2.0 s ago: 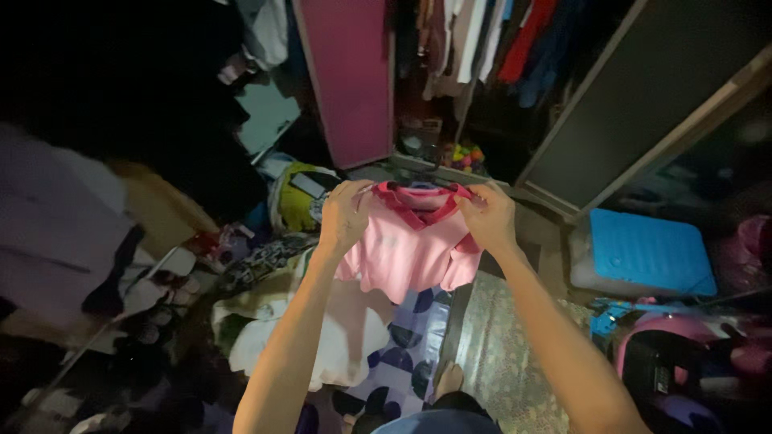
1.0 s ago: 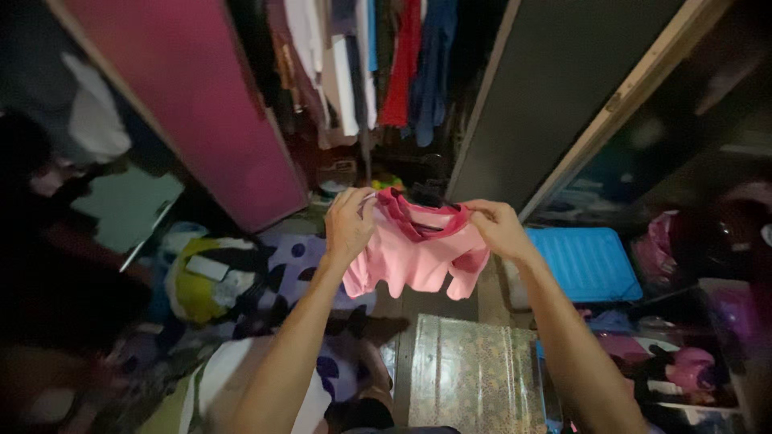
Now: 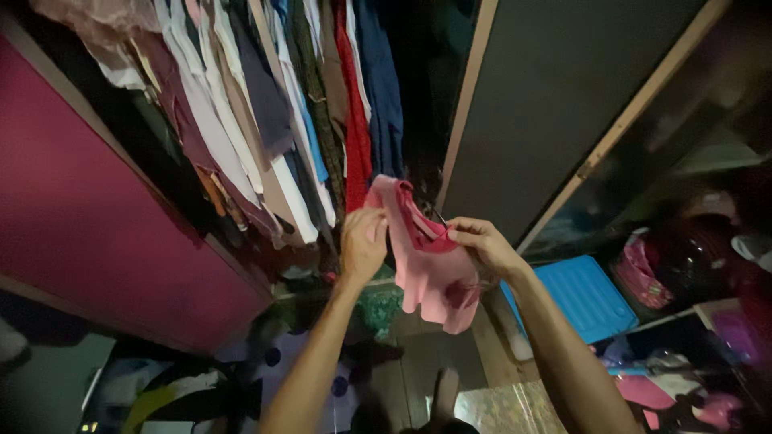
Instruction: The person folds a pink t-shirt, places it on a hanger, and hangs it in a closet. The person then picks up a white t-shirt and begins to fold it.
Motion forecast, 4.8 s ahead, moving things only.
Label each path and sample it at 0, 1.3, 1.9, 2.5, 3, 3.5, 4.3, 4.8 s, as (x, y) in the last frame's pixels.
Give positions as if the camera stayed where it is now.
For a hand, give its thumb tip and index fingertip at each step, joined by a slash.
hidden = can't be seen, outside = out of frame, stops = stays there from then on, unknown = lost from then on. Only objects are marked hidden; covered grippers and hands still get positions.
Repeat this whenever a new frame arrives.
pink t-shirt with hanger: (422, 259) (422, 127) (410, 44) (421, 78) (404, 67) (399, 58) (389, 54) (376, 60)
left hand: (384, 218)/(382, 210) (415, 96)/(412, 99) (416, 35)/(413, 44) outside outside outside outside outside
right hand: (451, 231)/(443, 231) (418, 83)/(414, 76) (418, 32)/(411, 22) (404, 8)/(391, 14) outside outside outside outside

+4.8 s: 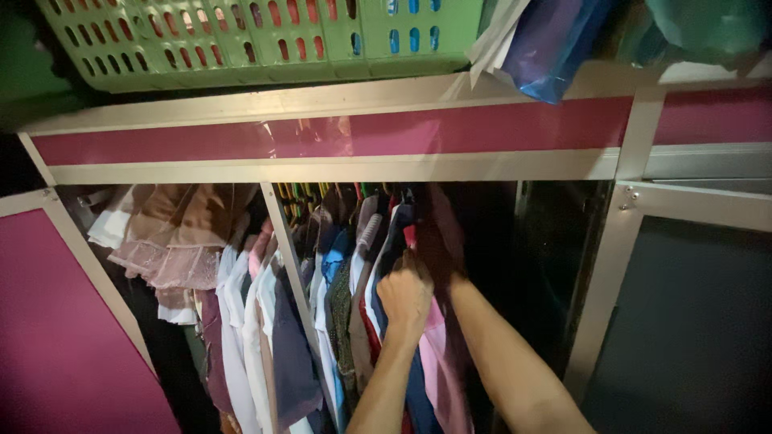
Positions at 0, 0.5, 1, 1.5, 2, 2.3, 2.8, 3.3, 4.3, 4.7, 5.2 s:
pink t-shirt with hanger: (439, 332) (443, 292) (443, 301) (445, 297) (446, 298) (444, 299) (446, 302) (444, 311) (447, 381) stops
left hand: (420, 262)/(413, 254) (433, 297)/(420, 298) (446, 355)/(437, 353) (448, 361)/(434, 377) (455, 396)/(444, 418) (449, 413)/(444, 412) (451, 431)/(443, 419) outside outside outside unknown
right hand: (433, 218)/(425, 215) (429, 287)/(419, 281) (425, 352)/(423, 337) (434, 378)/(432, 383) (445, 420)/(448, 409) (456, 430)/(455, 409) outside/(474, 417) outside outside outside unknown

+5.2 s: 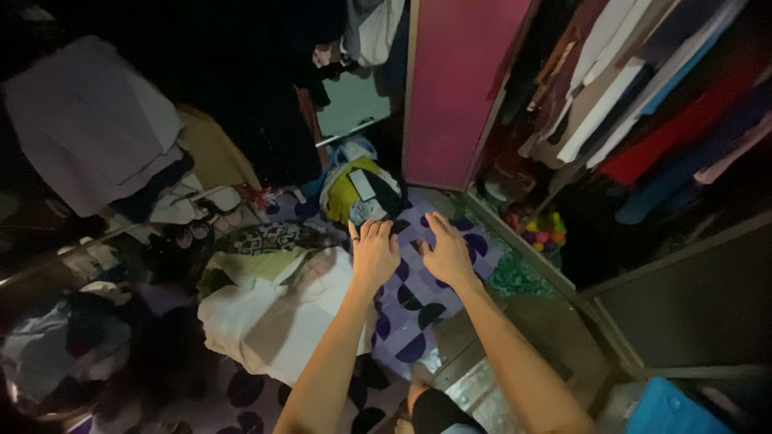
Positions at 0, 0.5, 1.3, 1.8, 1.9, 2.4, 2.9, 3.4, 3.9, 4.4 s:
left hand: (395, 238)/(391, 224) (333, 219)/(328, 201) (209, 238)/(205, 221) (198, 273)/(200, 259) (205, 282)/(205, 268) (230, 303)/(233, 300) (239, 308)/(243, 295) (241, 280)/(241, 264) (242, 290)/(242, 278) (237, 316)/(238, 307)
right hand: (422, 243)/(430, 214) (364, 227)/(371, 199) (258, 236)/(270, 213) (245, 273)/(256, 253) (249, 278)/(260, 258) (265, 297)/(271, 285) (267, 312)/(268, 300) (269, 281)/(272, 267) (260, 292)/(262, 285) (270, 313)/(275, 305)

